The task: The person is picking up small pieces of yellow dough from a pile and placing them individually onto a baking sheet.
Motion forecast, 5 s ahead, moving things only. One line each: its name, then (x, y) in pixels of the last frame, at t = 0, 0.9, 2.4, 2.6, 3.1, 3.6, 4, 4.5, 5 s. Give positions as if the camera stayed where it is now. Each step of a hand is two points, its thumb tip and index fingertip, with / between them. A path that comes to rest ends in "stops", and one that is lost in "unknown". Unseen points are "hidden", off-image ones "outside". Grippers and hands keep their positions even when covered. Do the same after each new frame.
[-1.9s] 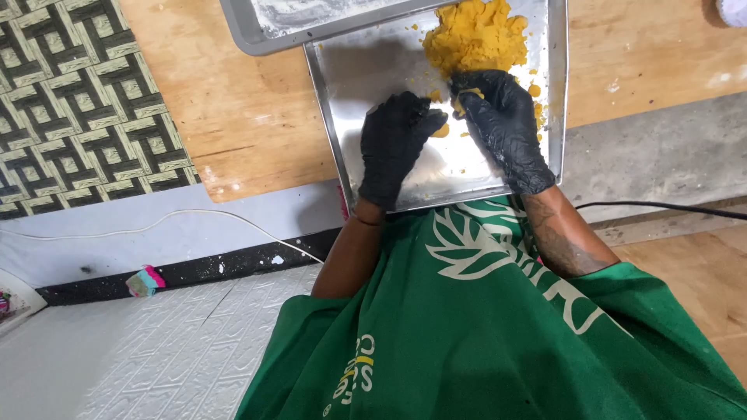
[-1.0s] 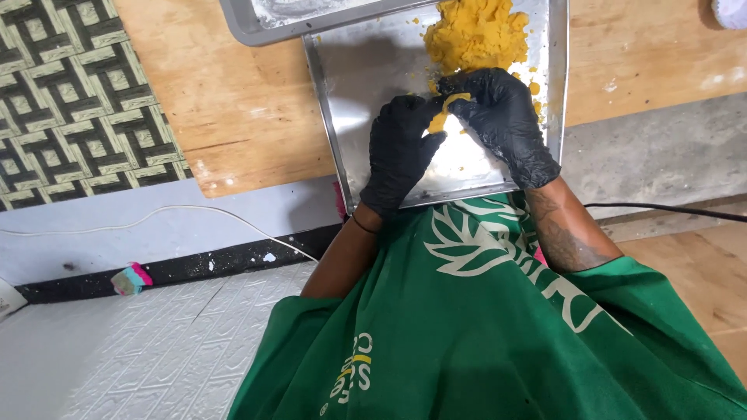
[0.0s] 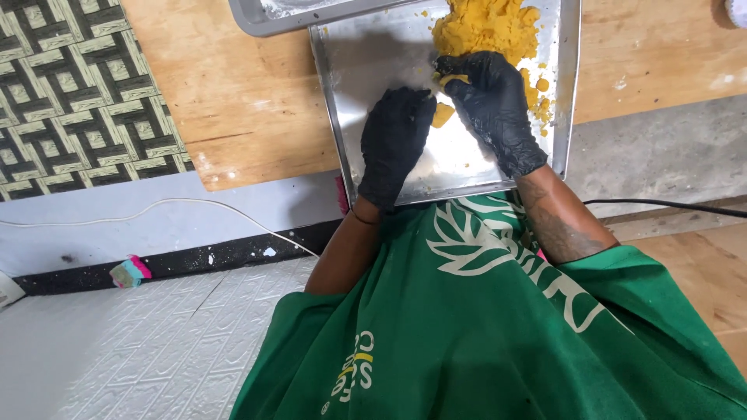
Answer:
small yellow dough lump: (453, 79) (461, 76) (485, 99) (485, 97) (486, 93) (482, 99) (479, 103) (475, 109) (488, 97)
left hand: (430, 100)/(425, 99) (442, 109)/(433, 98) (452, 105)/(440, 103) (451, 104)/(435, 104) (429, 130)/(435, 98) (435, 123)/(431, 100) (425, 126)/(431, 101) (435, 111)/(430, 106) (439, 130)/(432, 106)
right hand: (444, 79)/(449, 63) (455, 75)/(460, 58) (468, 94)/(466, 84) (467, 96)/(462, 82) (459, 126)/(463, 94) (441, 143)/(442, 107) (439, 140)/(438, 110) (472, 116)/(473, 81) (485, 102)/(480, 79)

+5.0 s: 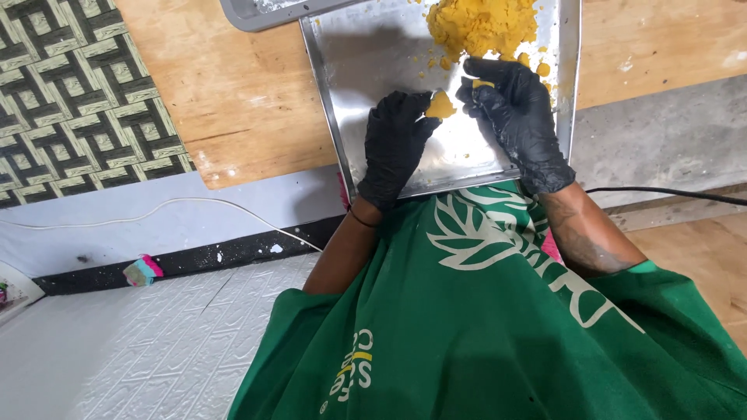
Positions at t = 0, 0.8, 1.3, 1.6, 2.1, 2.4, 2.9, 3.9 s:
small yellow dough lump: (482, 84) (472, 96) (483, 93) (484, 92) (489, 91) (486, 87) (488, 89) hidden
left hand: (436, 120)/(428, 96) (432, 111)/(427, 103) (456, 98)/(428, 96) (450, 85)/(426, 98) (435, 100)/(418, 99) (434, 109)/(420, 99) (451, 107)/(428, 89) (399, 76)/(396, 82)
right hand: (479, 89)/(474, 65) (461, 98)/(454, 90) (465, 90)/(461, 76) (466, 91)/(463, 78) (466, 88)/(464, 83) (467, 85)/(463, 74) (467, 82)/(464, 69) (415, 146)/(428, 74)

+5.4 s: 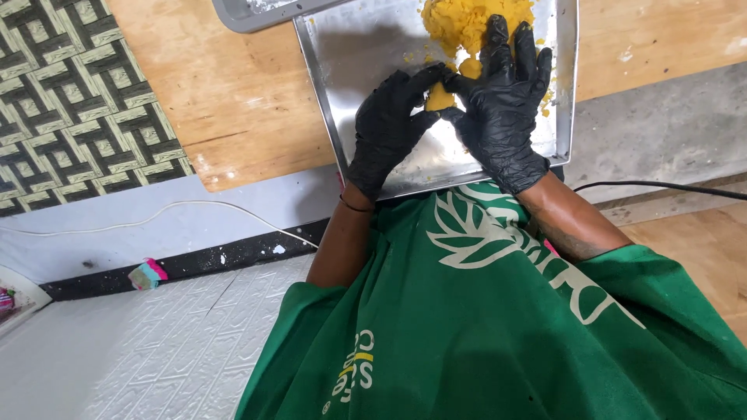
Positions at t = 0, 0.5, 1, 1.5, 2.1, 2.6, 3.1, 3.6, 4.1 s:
small yellow dough lump: (469, 69) (469, 69) hidden hidden (478, 83) (474, 81) (471, 79) hidden hidden
left hand: (443, 108)/(439, 69) (442, 112)/(429, 69) (424, 101)/(423, 72) (404, 85)/(387, 66) (413, 87)/(406, 65) (428, 97)/(422, 72) (427, 95)/(422, 73) (419, 91)/(421, 75) (405, 98)/(403, 58)
right hand: (443, 81)/(446, 73) (444, 90)/(450, 63) (470, 42)/(488, 38) (464, 93)/(465, 50) (458, 91)/(462, 63) (447, 81)/(451, 65) (456, 80)/(451, 63) (421, 136)/(435, 69) (405, 153)/(413, 78)

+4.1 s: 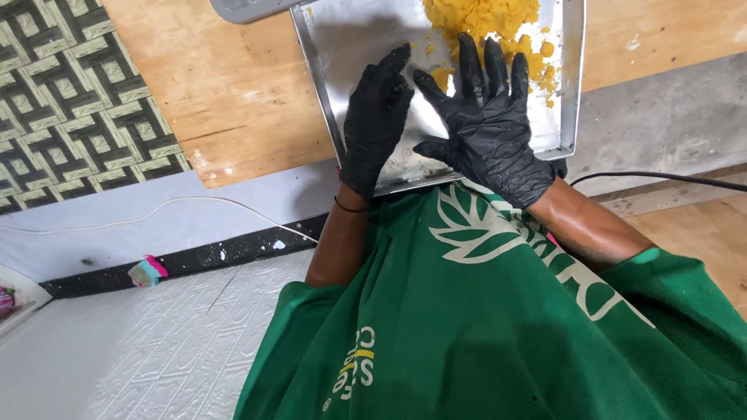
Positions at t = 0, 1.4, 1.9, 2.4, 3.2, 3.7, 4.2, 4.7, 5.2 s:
left hand: (405, 91)/(403, 49) (404, 92)/(405, 59) (406, 88)/(403, 57) (403, 91)/(401, 57) (400, 95)/(397, 49) (418, 99)/(420, 67) (403, 94)/(405, 66) (404, 90)/(399, 60) (434, 105)/(428, 47)
right hand: (406, 148)/(414, 70) (399, 155)/(406, 61) (402, 150)/(408, 64) (405, 128)/(435, 38) (393, 154)/(404, 63) (427, 92)/outside (401, 140)/(408, 59) (393, 129)/(417, 38) (419, 105)/(438, 32)

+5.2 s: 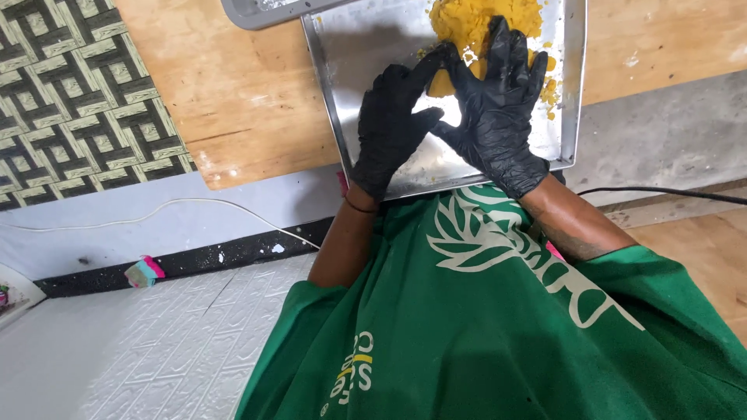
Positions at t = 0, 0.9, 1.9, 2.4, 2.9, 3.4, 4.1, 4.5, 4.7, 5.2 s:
left hand: (438, 114)/(434, 58) (428, 93)/(422, 82) (398, 71)/(391, 53) (397, 73)/(392, 53) (399, 72)/(391, 56) (398, 73)/(392, 55) stops
right hand: (424, 113)/(445, 43) (449, 88)/(440, 47) (409, 131)/(424, 48) (404, 149)/(408, 72) (411, 126)/(454, 34) (402, 144)/(425, 55) (429, 102)/(454, 48) (424, 98)/(426, 53) (416, 96)/(441, 60) (411, 131)/(420, 52)

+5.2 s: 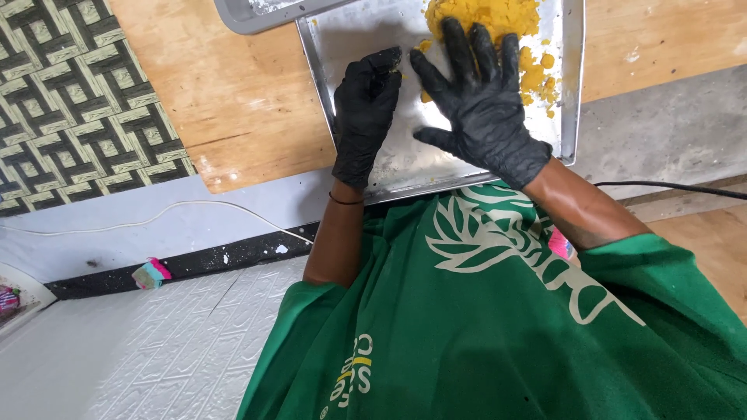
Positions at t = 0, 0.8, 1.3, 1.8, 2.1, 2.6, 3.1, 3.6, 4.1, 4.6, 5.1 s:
left hand: (395, 75)/(391, 54) (394, 75)/(389, 53) (394, 74)/(389, 55) (393, 74)/(389, 53) (395, 76)/(389, 57) (412, 103)/(411, 51) (404, 93)/(401, 52) (404, 83)/(397, 49) (413, 94)/(409, 67) (418, 85)/(419, 69) (416, 83)/(419, 67)
right hand: (407, 132)/(414, 53) (416, 125)/(419, 62) (400, 147)/(407, 64) (398, 141)/(403, 58) (398, 137)/(409, 51) (418, 115)/(465, 22) (406, 136)/(440, 48) (403, 147)/(402, 71) (429, 102)/(444, 56) (439, 67)/(448, 46) (431, 82)/(470, 25)

